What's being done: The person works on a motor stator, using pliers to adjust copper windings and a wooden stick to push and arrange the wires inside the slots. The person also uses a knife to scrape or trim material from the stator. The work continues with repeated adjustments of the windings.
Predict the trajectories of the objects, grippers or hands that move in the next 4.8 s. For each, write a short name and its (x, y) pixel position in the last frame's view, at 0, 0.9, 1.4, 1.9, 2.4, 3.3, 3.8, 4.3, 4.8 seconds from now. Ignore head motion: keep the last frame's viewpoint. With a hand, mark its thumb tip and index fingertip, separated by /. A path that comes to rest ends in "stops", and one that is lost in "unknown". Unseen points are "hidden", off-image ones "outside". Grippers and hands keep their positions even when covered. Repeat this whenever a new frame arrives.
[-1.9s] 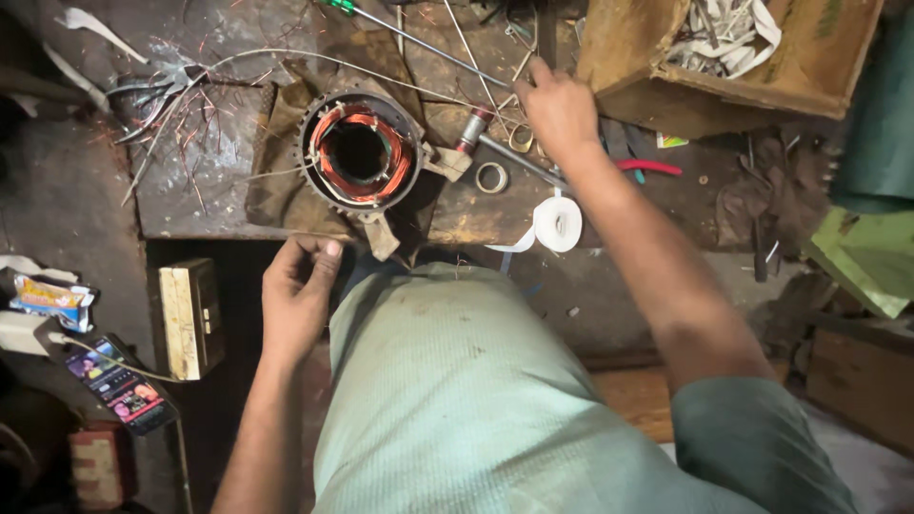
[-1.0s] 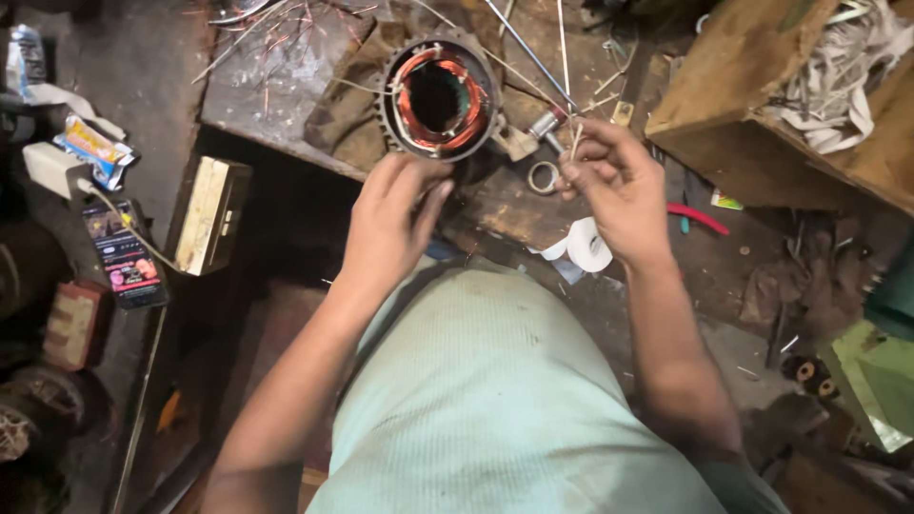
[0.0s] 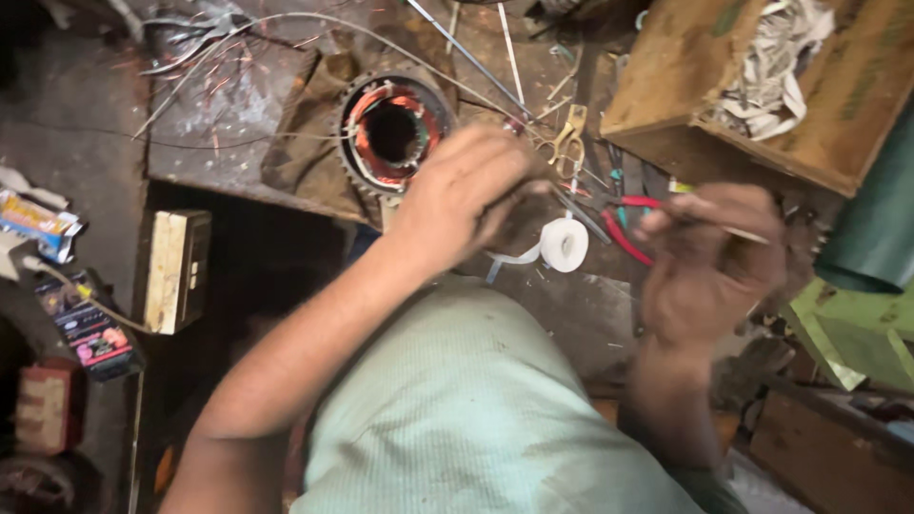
brass-handled scissors: (573, 126) (573, 126) (573, 126) (573, 126) (573, 126) (588, 141) (572, 206) (584, 224) (574, 201)
thin white insulation sleeve: (731, 230) (657, 203) (666, 199) (563, 192) (448, 156) (441, 127) stops
thin white insulation sleeve: hidden hidden hidden hidden hidden (576, 83) (591, 94) (586, 116) (576, 124)
left hand: (527, 188)/(526, 164) (569, 207)/(555, 192) (569, 207)/(555, 192) (573, 249)/(546, 141) (519, 246)/(549, 210) (537, 135)/(544, 114) (556, 83)/(558, 78) (573, 108)/(568, 86) (575, 124)/(576, 110)
right hand: (699, 227)/(701, 213) (635, 209)/(656, 200) (644, 205)/(662, 192) (540, 195)/(553, 184) (454, 165)/(452, 143) (572, 136)/(567, 146) (555, 252)/(549, 247) (550, 270)/(545, 273) (553, 241)/(543, 247)

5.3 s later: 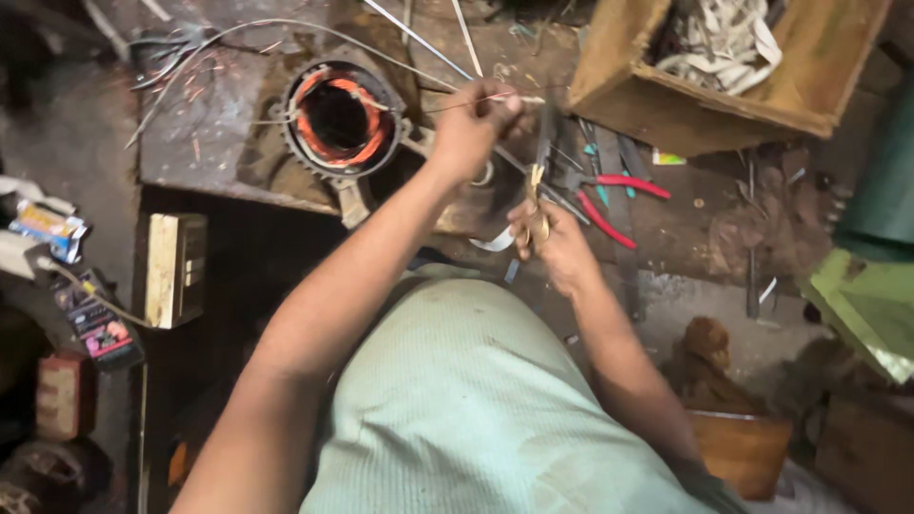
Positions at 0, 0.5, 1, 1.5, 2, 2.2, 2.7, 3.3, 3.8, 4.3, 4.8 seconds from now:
brass-handled scissors: (538, 174) (517, 122) stops
thin white insulation sleeve: (517, 99) (452, 237) (409, 172) (381, 194) (323, 208) (332, 171) hidden hidden (302, 129) (267, 125) (295, 138)
left hand: (525, 98)/(525, 91) (434, 240)/(420, 217) (303, 159)/(307, 153) (321, 203)/(330, 198) (295, 207)/(321, 161) (311, 208)/(315, 122) (277, 174)/(276, 170) (281, 137)/(272, 111) (314, 140)/(289, 114) (238, 151)/(237, 141) (255, 241)/(282, 238)
right hand: (528, 208)/(517, 214) (484, 236)/(478, 215) (409, 182)/(417, 169) (376, 204)/(408, 183) (327, 208)/(334, 195) (343, 181)/(339, 158) (316, 173)/(309, 129) (573, 135)/(585, 123) (554, 132)/(571, 104) (603, 147)/(615, 138) (341, 229)/(330, 207)

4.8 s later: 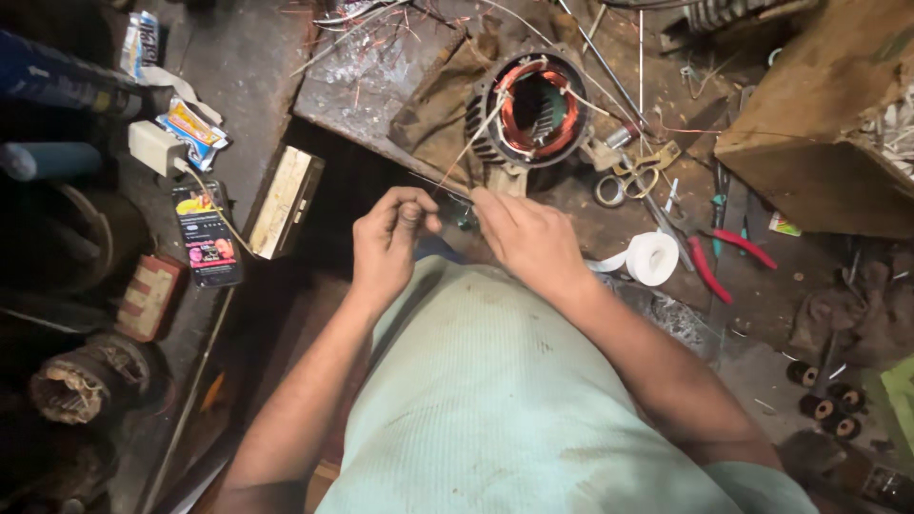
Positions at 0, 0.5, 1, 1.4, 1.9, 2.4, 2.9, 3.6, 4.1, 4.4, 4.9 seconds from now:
dark flat knife blade: (457, 196) (445, 215) (503, 177) (431, 191) (437, 198) (474, 174) (471, 174) (432, 193) (451, 204) stops
left hand: (416, 203)/(430, 207) (414, 201)/(427, 205) (416, 163)/(425, 162) (397, 215)/(405, 203) (393, 221)/(411, 202) (417, 209)/(426, 193) (396, 213)/(407, 194) (397, 222)/(412, 188) (404, 223)/(411, 204) (433, 227)/(434, 217) (404, 222)/(418, 199)
right hand: (489, 214)/(489, 191) (460, 217)/(458, 196) (510, 205)/(516, 190) (464, 218)/(465, 192) (467, 214)/(468, 194) (482, 207)/(483, 189) (478, 204)/(480, 188) (485, 213)/(476, 184) (475, 217)/(480, 204) (477, 222)/(479, 206) (480, 219)/(479, 198)

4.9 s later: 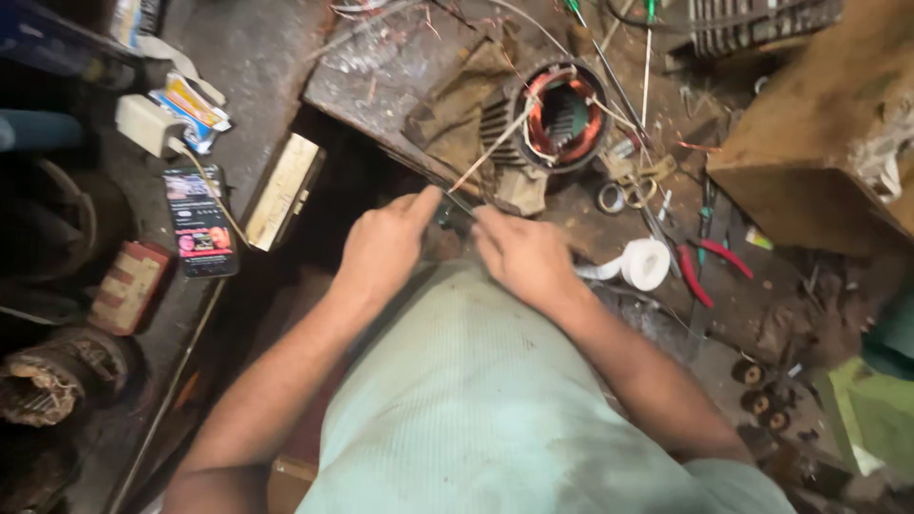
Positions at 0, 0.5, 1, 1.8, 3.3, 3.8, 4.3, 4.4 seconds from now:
dark flat knife blade: (460, 204) (461, 218) (486, 180) (518, 174) (490, 168) (488, 172) (473, 206) (514, 159)
left hand: (416, 219)/(431, 197) (435, 220)/(430, 209) (417, 221)/(427, 200) (441, 210)/(442, 200) (413, 216)/(419, 207) (415, 216)/(427, 197) (433, 218)/(433, 209) (442, 211)/(439, 201)
right hand: (490, 220)/(490, 199) (480, 223)/(483, 209) (495, 214)/(482, 170) (507, 204)/(516, 192) (488, 210)/(492, 200) (489, 217)/(492, 206) (483, 220)/(488, 204) (506, 201)/(512, 184)

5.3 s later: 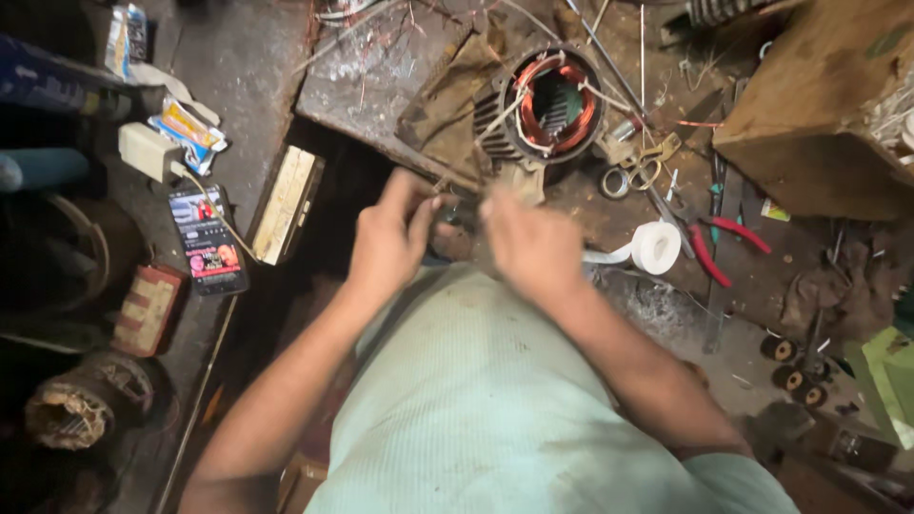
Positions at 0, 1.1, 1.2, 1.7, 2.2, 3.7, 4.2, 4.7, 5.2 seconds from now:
motor stator with copper windings: (548, 104) (548, 104) (548, 104) (548, 104) (548, 104) (537, 82) (540, 77) (524, 68) (524, 68)
dark flat knife blade: (483, 171) (441, 195) (487, 157) (457, 188) (443, 193) (619, 185) (616, 185) (593, 174) (508, 163)
left hand: (429, 220)/(433, 201) (417, 222)/(424, 211) (419, 221)/(421, 217) (417, 215)/(430, 198) (421, 217)/(424, 210) (459, 94)/outside (529, 137)/(524, 95) (542, 141)/(571, 93) (469, 221)/(477, 205)
right hand: (494, 204)/(499, 185) (478, 217)/(484, 208) (482, 209)/(487, 204) (480, 209)/(485, 197) (480, 214)/(485, 201) (589, 193)/(583, 194) (607, 208)/(599, 204) (598, 198)/(597, 190) (523, 192)/(519, 172)

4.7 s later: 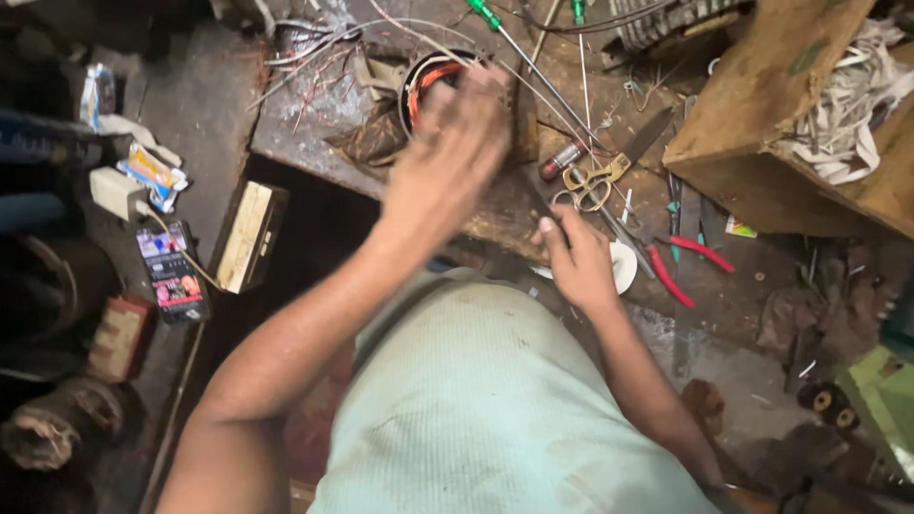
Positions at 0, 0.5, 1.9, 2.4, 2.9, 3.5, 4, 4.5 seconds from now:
dark flat knife blade: (540, 197) (451, 190) (444, 219) (470, 163) (452, 173) (466, 167) (453, 187) (441, 219)
left hand: (469, 170)/(487, 124) (410, 249)/(415, 233) (410, 254)/(411, 238) (425, 251)/(427, 235) (400, 254)/(403, 237) (420, 248)/(424, 233) (397, 251)/(402, 231) (423, 239)/(423, 233)
right hand: (544, 221)/(546, 212) (468, 218)/(461, 198) (472, 230)/(466, 212) (476, 211)/(470, 190) (462, 220)/(455, 202) (471, 211)/(468, 189) (467, 226)/(454, 204) (467, 228)/(459, 205)

